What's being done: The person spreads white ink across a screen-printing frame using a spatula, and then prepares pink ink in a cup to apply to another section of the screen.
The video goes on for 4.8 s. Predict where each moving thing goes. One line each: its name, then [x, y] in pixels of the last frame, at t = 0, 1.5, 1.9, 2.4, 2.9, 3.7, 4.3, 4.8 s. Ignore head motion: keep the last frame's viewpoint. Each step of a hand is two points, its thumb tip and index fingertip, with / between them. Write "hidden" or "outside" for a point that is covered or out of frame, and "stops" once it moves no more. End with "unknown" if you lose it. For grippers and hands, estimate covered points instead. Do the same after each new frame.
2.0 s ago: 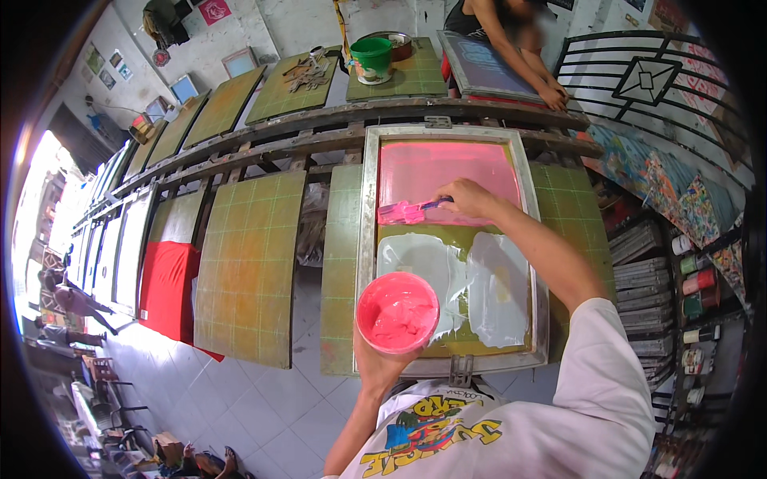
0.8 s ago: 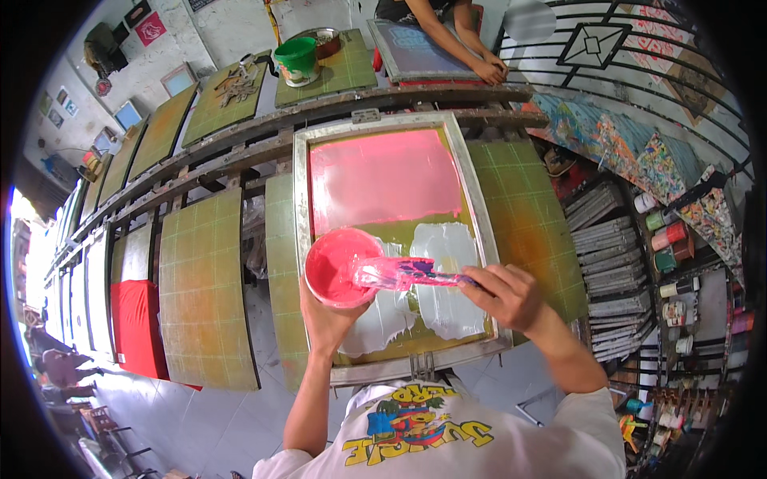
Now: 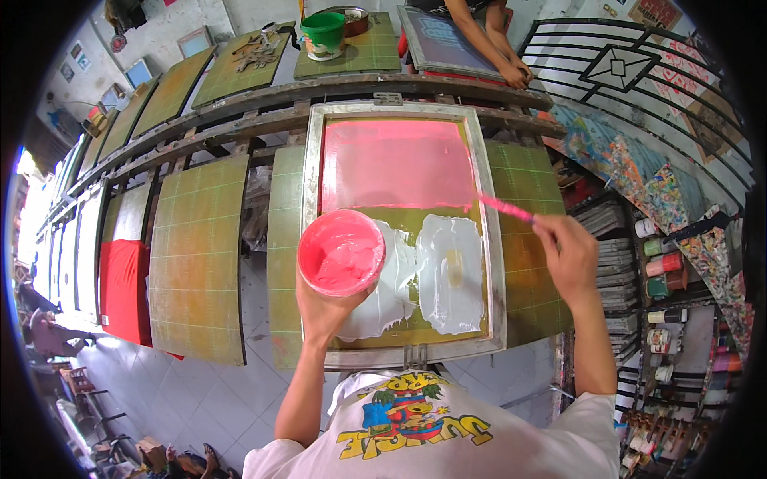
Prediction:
pink ink cup: [340, 254] [308, 292] [297, 307] [280, 320] [270, 303] [265, 300] [268, 303] [273, 299]
purple-handled spatula: [508, 210] [498, 200] [449, 199] [372, 200] [352, 230] [342, 203] [341, 157] [353, 143]
left hand: [374, 280]/[326, 240] [347, 317]/[292, 282] [338, 332]/[285, 296] [320, 342]/[268, 309] [310, 330]/[267, 293] [307, 322]/[265, 287] [308, 323]/[273, 292] [310, 320]/[274, 289]
right hand: [537, 234]/[540, 219] [524, 199]/[524, 190] [479, 194]/[479, 185] [397, 200]/[402, 191] [370, 249]/[367, 257] [356, 221]/[355, 228] [348, 167]/[346, 176] [362, 167]/[369, 166]

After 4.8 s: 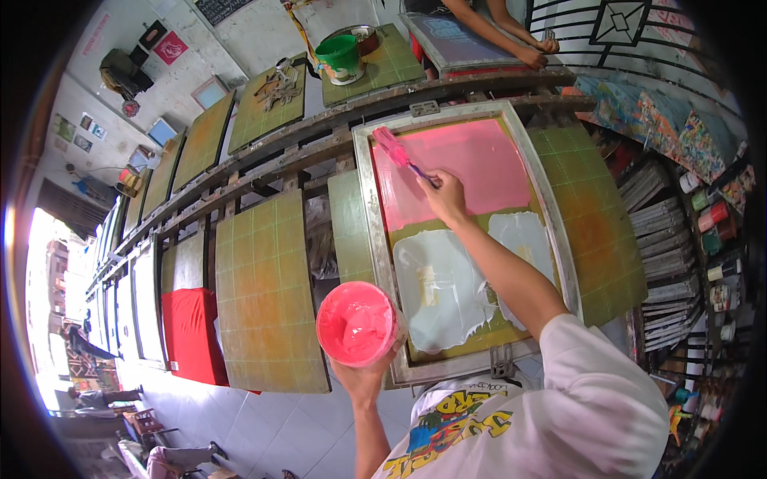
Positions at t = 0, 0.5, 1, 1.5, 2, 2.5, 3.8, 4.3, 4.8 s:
pink ink cup: [357, 325] [407, 257] [412, 253] [403, 264] [401, 274] [401, 289] [381, 324] [383, 320] [460, 290]
purple-handled spatula: [403, 158] [485, 238] [533, 241] [547, 216] [544, 209] [523, 150] [416, 151] [406, 158] [567, 330]
left hand: [397, 338]/[356, 314] [444, 282]/[389, 246] [451, 278]/[403, 243] [441, 288]/[397, 254] [441, 300]/[388, 264] [442, 313]/[391, 278] [411, 349]/[358, 316] [413, 349]/[361, 312] [478, 327]/[455, 267]
right hand: [418, 180]/[424, 177] [531, 251]/[528, 240] [581, 268]/[577, 254] [562, 242]/[564, 236] [561, 227]/[564, 228] [544, 158]/[547, 152] [433, 174]/[434, 166] [420, 179]/[424, 175] [598, 365]/[604, 347]

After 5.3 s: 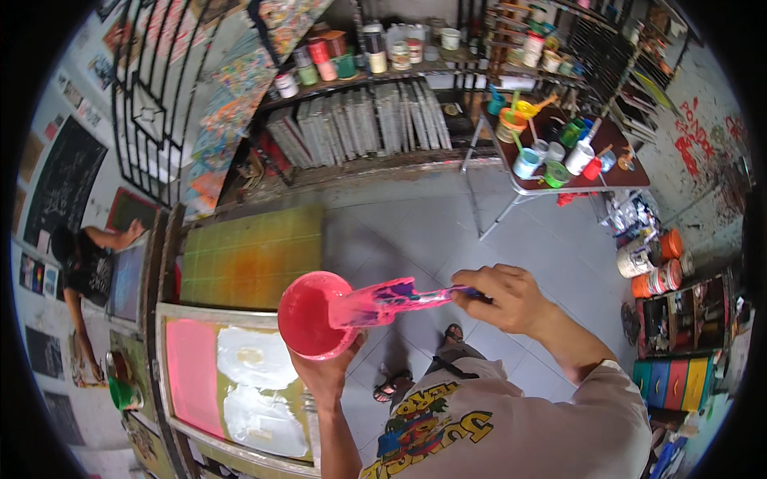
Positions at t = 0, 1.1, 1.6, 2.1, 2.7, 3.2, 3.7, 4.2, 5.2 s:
pink ink cup: [319, 316] [591, 184] [547, 113] [503, 130] [507, 123] [543, 121] stops
purple-handled spatula: [401, 299] [609, 165] [546, 89] [500, 112] [507, 110] [583, 117] [672, 140] hidden hidden
left hand: [365, 333]/[311, 306] [600, 202]/[590, 173] [558, 127]/[541, 108] [520, 145]/[508, 138] [526, 137]/[518, 129] [602, 87]/[581, 80] [683, 181]/[682, 173] [652, 229]/[646, 227] [631, 235]/[623, 228]
right hand: [465, 298]/[467, 297] [677, 207]/[670, 206] [638, 279]/[627, 289] [661, 261]/[656, 273] [656, 261]/[645, 272] [650, 287]/[639, 297] [665, 299]/[659, 307] [650, 261]/[647, 269] [641, 259]/[638, 265]

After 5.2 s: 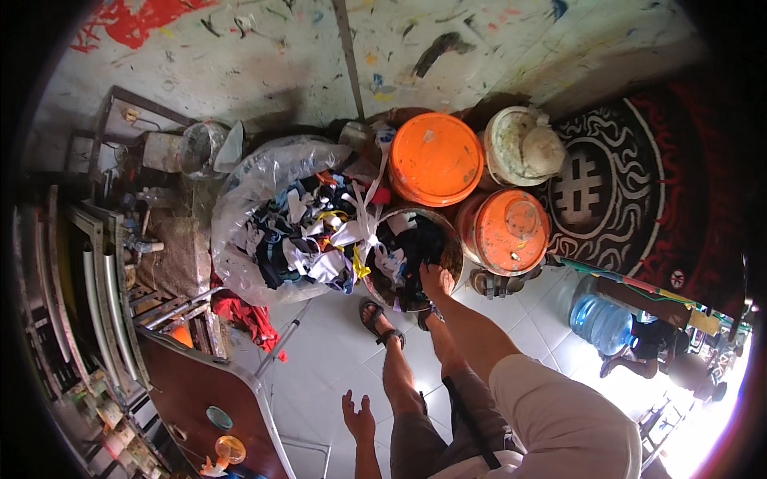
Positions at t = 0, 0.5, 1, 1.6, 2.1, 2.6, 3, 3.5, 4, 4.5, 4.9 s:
beige plastic bottle: hidden hidden hidden [708, 339] [708, 339] [708, 339] [709, 334] [700, 353] outside outside outside
small white bottle cap: hidden hidden hidden hidden [720, 342] [720, 342] [720, 338] [711, 356] outside outside outside
dark cloth rag: [422, 248] [439, 244] [427, 259] stops
left hand: [367, 398]/[348, 390] [358, 386]/[333, 369] [349, 369]/[323, 344] [540, 376]/[523, 344] [575, 383]/[563, 361] [642, 353]/[636, 334] [635, 373]/[623, 359] [555, 473]/[537, 473] outside outside outside
right hand: [422, 265]/[429, 269] [430, 254]/[437, 255] [416, 254]/[434, 243] [552, 374]/[550, 363] [612, 404]/[613, 398] [664, 380]/[662, 374] [699, 327]/[704, 335] [696, 340]/[704, 337] outside outside outside

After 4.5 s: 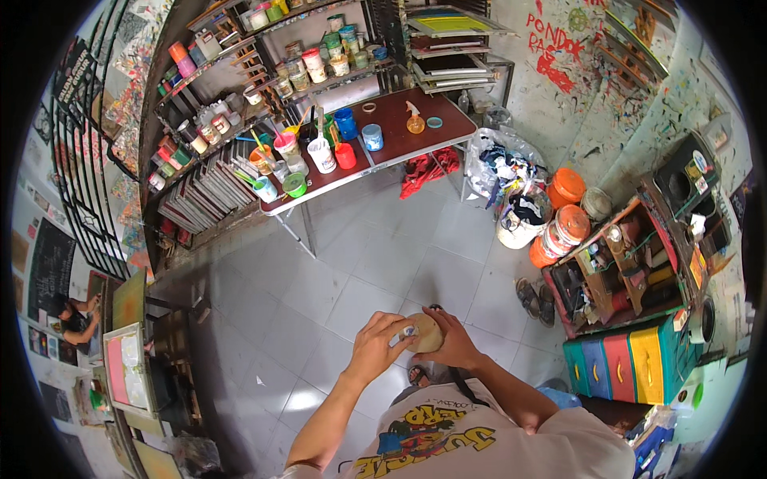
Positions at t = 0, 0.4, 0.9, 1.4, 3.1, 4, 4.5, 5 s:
beige plastic bottle: [423, 333] [438, 244] [456, 159] [434, 131] [452, 96] stops
small white bottle cap: [409, 331] [425, 233] [444, 153] hidden [403, 140] stops
round orange spray bottle: [416, 125] [416, 125] [416, 125] [416, 125] [417, 131] [415, 104] [407, 97] [412, 86]
white and orange spray trigger head: [412, 109] [412, 109] [412, 109] [412, 109] [413, 135] [415, 102] [401, 93] [410, 82]
left hand: [412, 340]/[412, 323] [429, 253]/[425, 239] [449, 166]/[439, 166] [432, 141]/[423, 142] [428, 145]/[408, 140] [431, 116]/[410, 122] [416, 107]/[396, 105] [425, 93]/[404, 92]
right hand: [416, 360]/[425, 308] [427, 282]/[439, 242] [451, 194]/[462, 162] [442, 160]/[439, 135] [451, 141]/[450, 138] [415, 108]/[409, 108] [400, 99]/[408, 105] [407, 93]/[403, 92]

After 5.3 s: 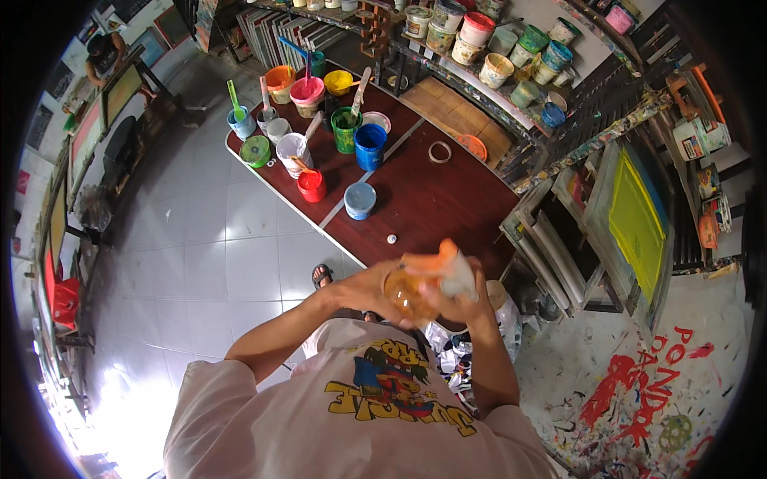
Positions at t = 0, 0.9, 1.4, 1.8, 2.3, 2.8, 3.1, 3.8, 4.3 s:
beige plastic bottle: [495, 295] [495, 295] [495, 295] [495, 295] [495, 295] [495, 295] [495, 295] [483, 287] [459, 279]
round orange spray bottle: [410, 295] [413, 300] [410, 279] [370, 294] [348, 280] [333, 277] [336, 273] [380, 259] [395, 251]
white and orange spray trigger head: [448, 268] [462, 266] [456, 263] [468, 254] [461, 222] [425, 226] [426, 227] stops
left hand: [404, 325]/[425, 281] [412, 269]/[435, 298] [410, 273]/[424, 267] [370, 262]/[395, 299] [336, 249]/[377, 273] [310, 249]/[356, 271] [310, 247]/[354, 267] [361, 236]/[391, 252] [381, 226]/[402, 243]
right hand: [413, 286]/[418, 265] [433, 279]/[443, 252] [434, 269]/[462, 241] [455, 259]/[468, 221] [455, 212]/[473, 195] [439, 232]/[433, 211] [444, 247]/[442, 217] [462, 287]/[492, 287] [437, 303]/[475, 273]

